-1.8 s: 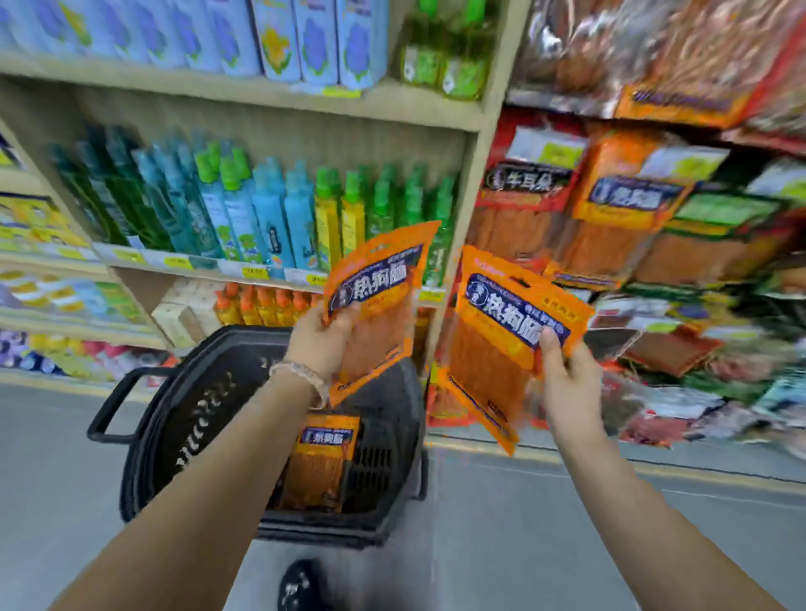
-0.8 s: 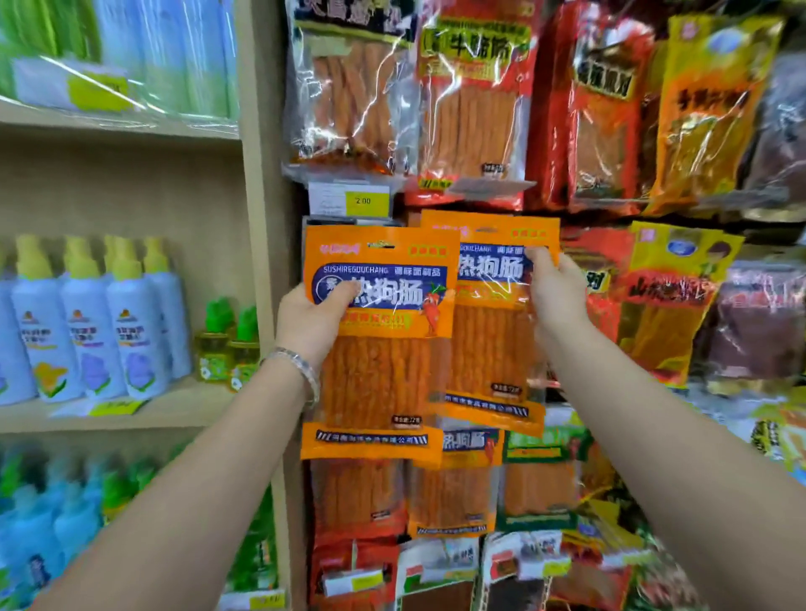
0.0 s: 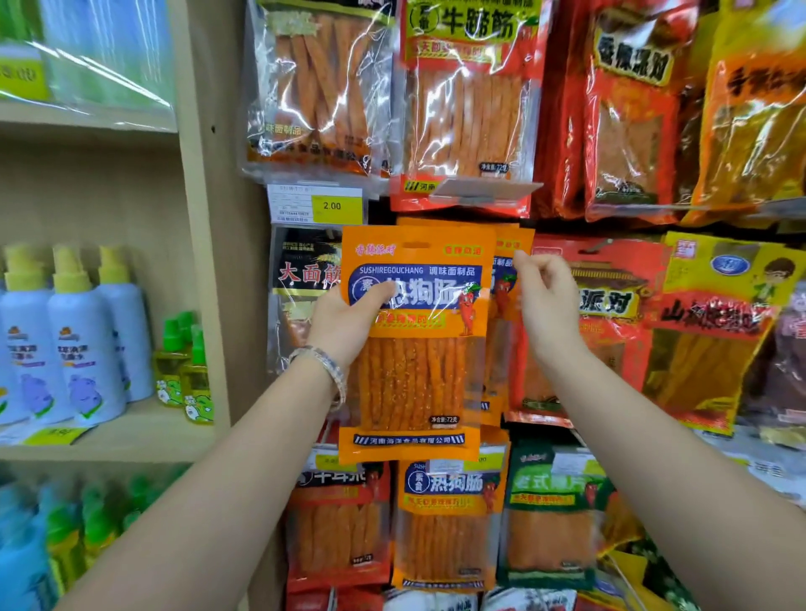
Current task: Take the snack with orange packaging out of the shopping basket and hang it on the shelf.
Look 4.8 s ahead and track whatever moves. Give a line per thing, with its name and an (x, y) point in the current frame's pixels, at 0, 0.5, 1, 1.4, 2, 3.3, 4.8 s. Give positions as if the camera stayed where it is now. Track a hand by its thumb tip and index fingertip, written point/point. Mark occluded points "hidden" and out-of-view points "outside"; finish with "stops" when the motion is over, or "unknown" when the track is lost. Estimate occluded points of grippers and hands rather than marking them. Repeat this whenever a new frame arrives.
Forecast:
orange hot-dog snack packet: (416, 343) (474, 346) (465, 326) (458, 325) (429, 370) stops
left hand: (401, 279)/(386, 294) (432, 253)/(412, 191) (444, 273)/(420, 202) (433, 374)/(450, 338) outside outside outside
right hand: (513, 253)/(518, 267) (517, 239)/(510, 255) (507, 228)/(506, 246) (483, 334)/(492, 311) outside outside outside

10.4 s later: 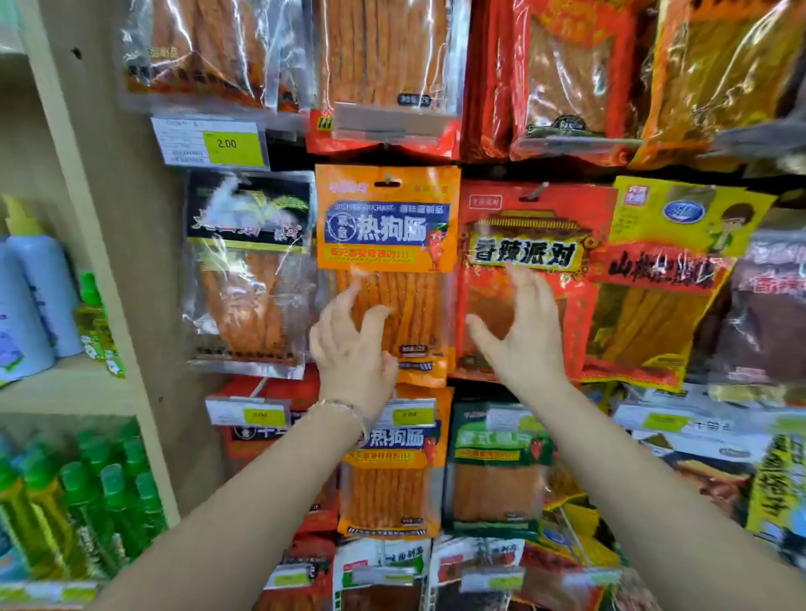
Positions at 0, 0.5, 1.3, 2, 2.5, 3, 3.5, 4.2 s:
red spicy snack packet: (526, 280) (532, 285) (536, 293) (523, 284) stops
yellow snack packet with cartoon boy: (661, 283) (661, 283) (661, 283) (661, 283) (661, 283) (651, 283) (645, 288) (647, 291)
left hand: (378, 358)/(386, 312) (459, 305)/(467, 269) (483, 286)/(446, 258) (457, 295)/(446, 268) (489, 319)/(485, 303) (608, 316)/(607, 277) (624, 290)/(607, 247) (598, 283)/(603, 280)
right hand: (469, 311)/(508, 260) (558, 253)/(578, 255) (570, 246)/(566, 246) (537, 297)/(569, 258) (566, 326)/(584, 306) (693, 282)/(726, 273) (701, 245)/(691, 247) (693, 278)/(742, 251)

